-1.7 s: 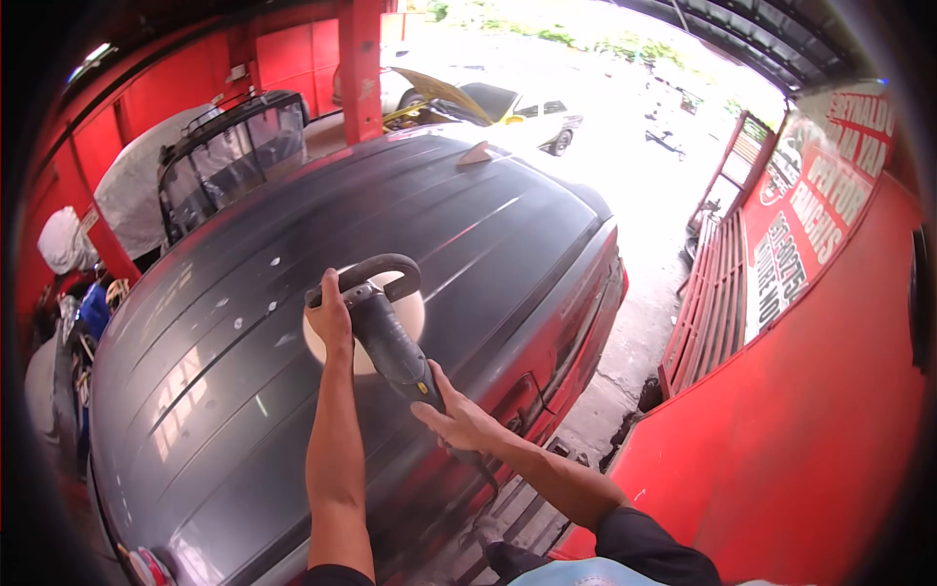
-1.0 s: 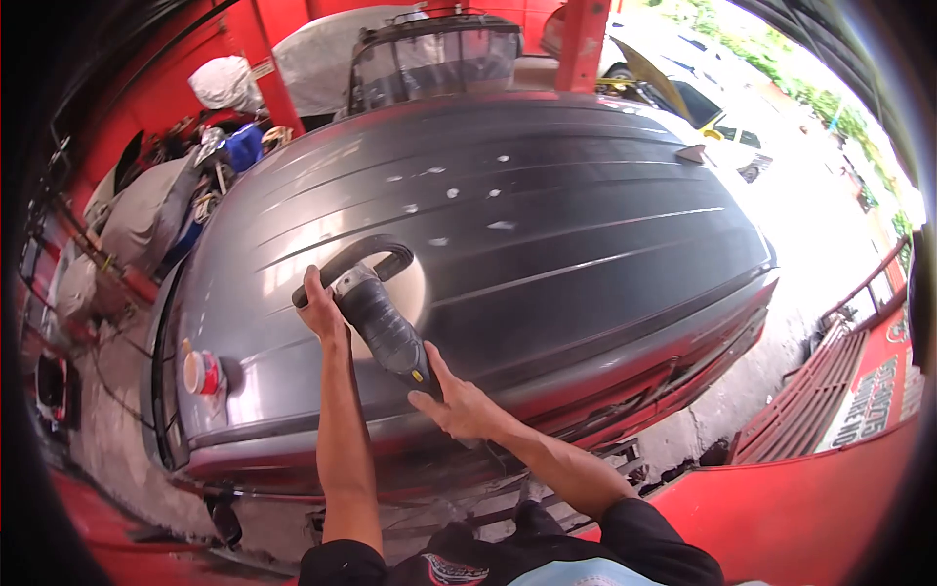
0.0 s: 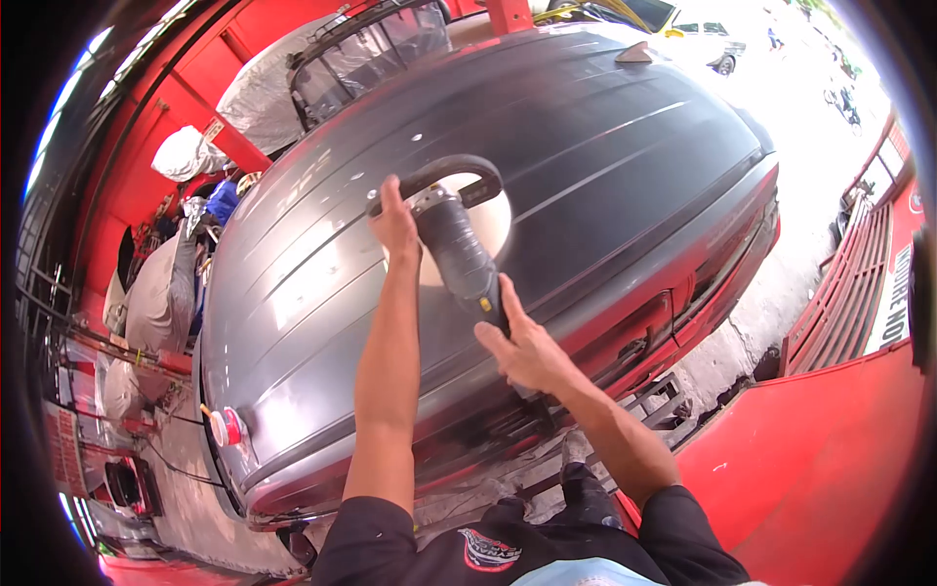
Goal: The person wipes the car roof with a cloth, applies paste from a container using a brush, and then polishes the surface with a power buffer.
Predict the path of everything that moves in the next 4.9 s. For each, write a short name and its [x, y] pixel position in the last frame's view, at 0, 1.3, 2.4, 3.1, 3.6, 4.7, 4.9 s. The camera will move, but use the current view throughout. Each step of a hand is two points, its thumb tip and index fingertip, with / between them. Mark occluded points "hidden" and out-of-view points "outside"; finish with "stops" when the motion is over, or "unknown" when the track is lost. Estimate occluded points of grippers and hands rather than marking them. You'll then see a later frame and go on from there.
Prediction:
black power buffer with round cream pad: [451, 242] [401, 352] [441, 348] [625, 258] [457, 336] [372, 326] [459, 266]
left hand: [386, 174]/[397, 175] [343, 337]/[358, 342] [369, 334]/[394, 333] [594, 188]/[600, 206] [374, 309]/[376, 299] [299, 268]/[308, 265] [387, 190]/[396, 195]
right hand: [480, 325]/[508, 277] [484, 453]/[488, 382] [495, 449]/[505, 384] [649, 372]/[664, 306] [518, 443]/[531, 371] [422, 413]/[433, 354] [501, 357]/[515, 306]

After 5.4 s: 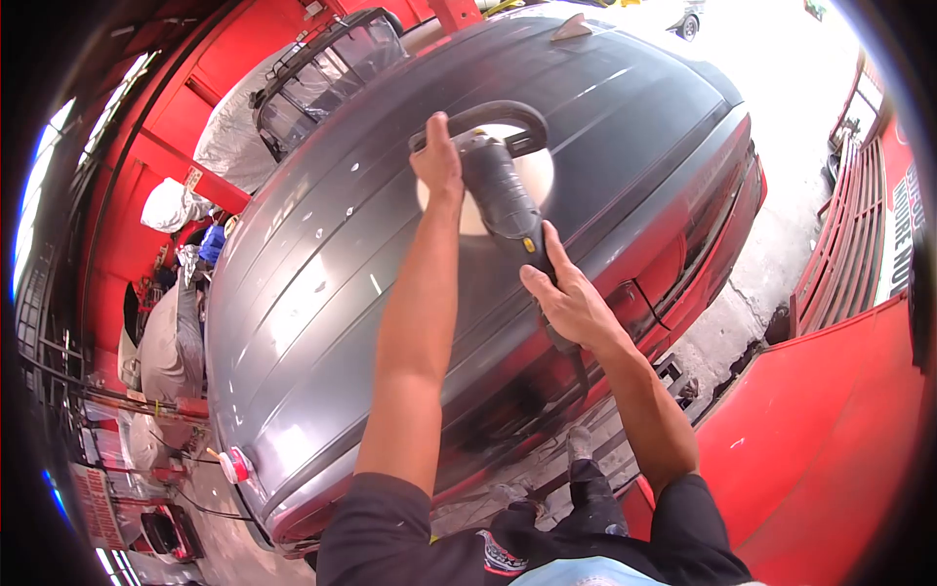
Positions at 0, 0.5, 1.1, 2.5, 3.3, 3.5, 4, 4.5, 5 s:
black power buffer with round cream pad: [495, 185] [475, 282] [381, 398] [474, 274] [389, 321] [360, 323] [426, 264] [477, 215] [366, 305]
left hand: [440, 111]/[450, 126] [429, 214]/[444, 239] [323, 401]/[332, 387] [427, 266]/[434, 276] [298, 392]/[296, 390] [266, 437]/[270, 444] [376, 369]/[348, 361] [391, 374]/[365, 349] [299, 429]/[277, 425]
right hand: [525, 270]/[550, 229] [498, 411]/[538, 347] [465, 484]/[464, 418] [569, 385]/[566, 318] [442, 434]/[463, 362] [407, 430]/[428, 361] [453, 385]/[493, 313] [498, 336]/[542, 265] [408, 416]/[435, 343]

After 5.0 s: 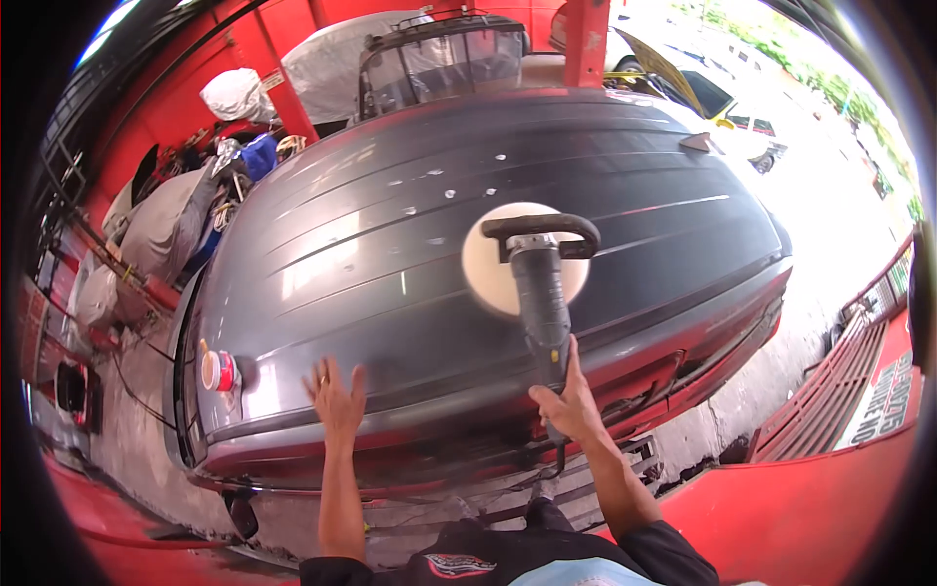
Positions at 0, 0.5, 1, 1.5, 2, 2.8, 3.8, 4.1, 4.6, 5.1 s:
black power buffer with round cream pad: [536, 278] [359, 324] [447, 241] [590, 202] [522, 204] [304, 277] [562, 197] [593, 198] [578, 223] [591, 245]
left hand: [360, 365]/[328, 351] [293, 277]/[296, 276] [397, 175]/[392, 186] [569, 139]/[569, 154] [471, 181]/[485, 179] [249, 282]/[262, 279] [570, 131]/[554, 144] [581, 139]/[576, 152] [551, 158]/[554, 169] [569, 173]/[571, 187]
right hand: [537, 386]/[574, 334] [399, 405]/[416, 343] [482, 297]/[493, 262] [614, 261]/[623, 231] [586, 282]/[585, 223] [367, 322]/[349, 271] [568, 257]/[583, 236] [603, 261]/[624, 233] [607, 306]/[620, 252] [618, 324]/[627, 275]

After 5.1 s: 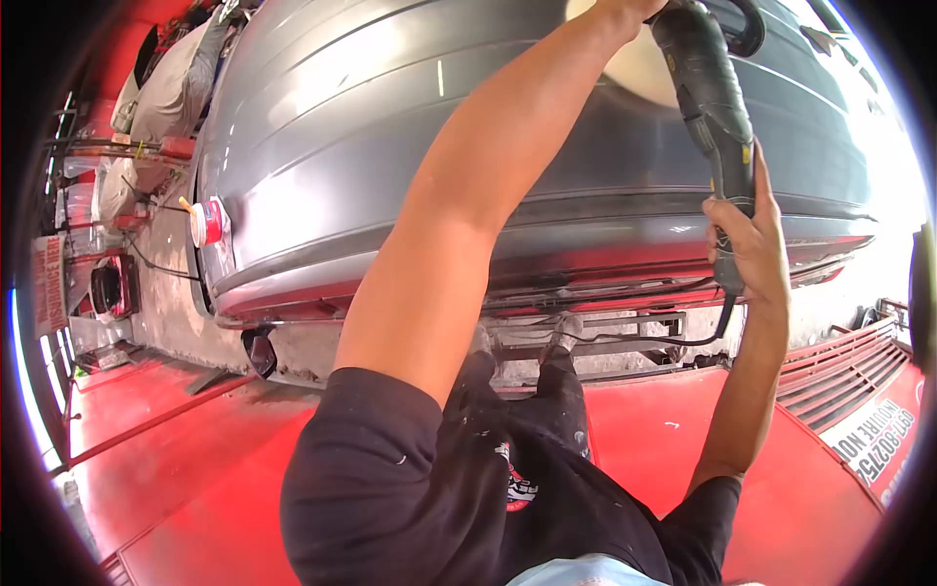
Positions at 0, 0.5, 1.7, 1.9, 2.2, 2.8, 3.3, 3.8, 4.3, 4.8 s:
black power buffer with round cream pad: [695, 70] [732, 70] [525, 5] [431, 12] [341, 55] outside outside outside outside outside
left hand: outside [409, 114]/[381, 84] outside outside [281, 56]/[292, 50] outside outside outside outside outside
right hand: [716, 205]/[741, 136] [736, 204]/[770, 144] [590, 177]/[641, 99] [502, 150]/[541, 59] [392, 153]/[420, 79] [518, 10]/outside outside outside outside outside

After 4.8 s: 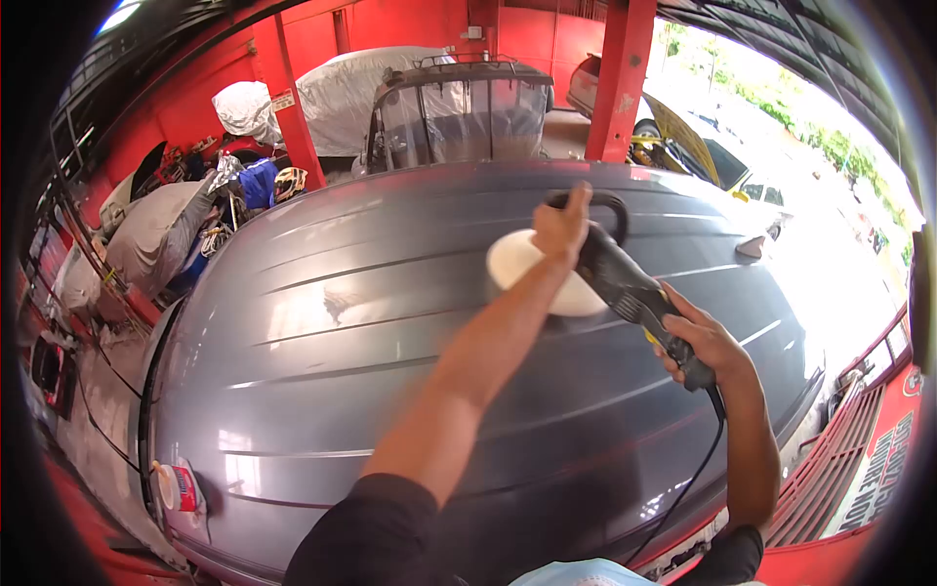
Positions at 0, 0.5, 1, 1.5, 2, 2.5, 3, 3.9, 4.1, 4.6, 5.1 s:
black power buffer with round cream pad: [600, 270] [637, 258] [563, 260] [416, 278] [325, 294] [382, 286] [516, 269] [635, 253] [618, 263] [542, 292] [377, 312]
left hand: [586, 181]/[571, 205] [631, 196]/[628, 206] [531, 221]/[540, 233] [360, 251]/[379, 264] [267, 276]/[285, 290] [325, 257]/[339, 274] [463, 222]/[470, 241] [611, 189]/[611, 203] [605, 192]/[604, 208] [526, 201]/[523, 218] [351, 220]/[343, 231]
right hand: [665, 315]/[659, 281] [673, 344]/[683, 296] [638, 350]/[633, 284] [521, 350]/[500, 278] [414, 362]/[392, 292] [467, 371]/[458, 298] [570, 365]/[578, 298] [648, 340]/[673, 285] [631, 355]/[661, 302] [559, 385]/[582, 333] [403, 397]/[423, 345]

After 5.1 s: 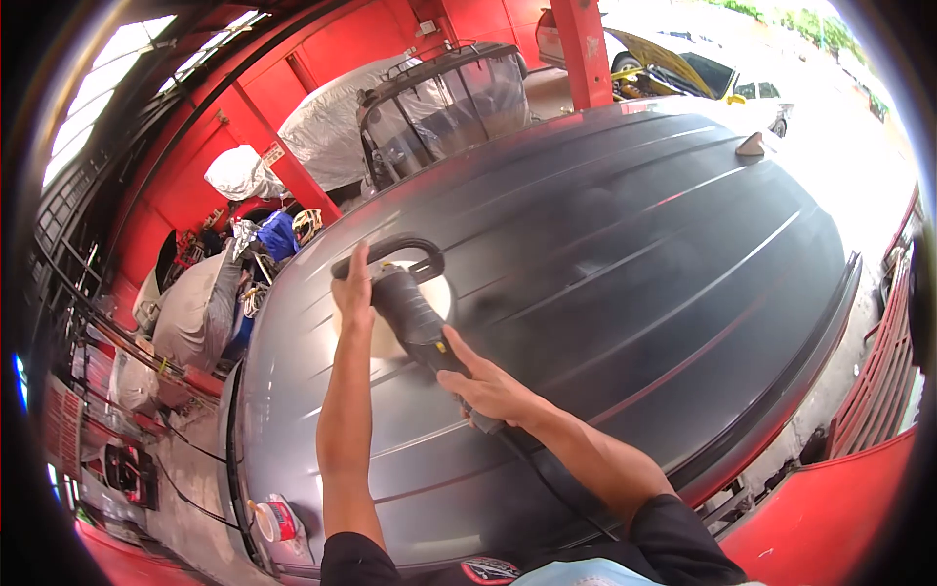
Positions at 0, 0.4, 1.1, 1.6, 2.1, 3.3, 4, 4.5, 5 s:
black power buffer with round cream pad: [407, 309] [366, 321] [569, 219] [643, 191] [513, 234] [491, 233] [647, 197] [549, 231] [424, 298]
left hand: [363, 240]/[361, 252] [325, 252]/[324, 263] [537, 141]/[529, 155] [630, 121]/[615, 130] [488, 160]/[478, 171] [500, 158]/[482, 169] [654, 127]/[643, 137] [548, 153]/[540, 169] [400, 227]/[400, 239]
right hand: [442, 371]/[452, 325] [402, 363]/[408, 329] [617, 269]/[619, 239] [678, 241]/[684, 217] [551, 296]/[560, 265] [501, 306]/[518, 285] [646, 260]/[665, 241] [559, 311]/[581, 282] [445, 384]/[471, 347]

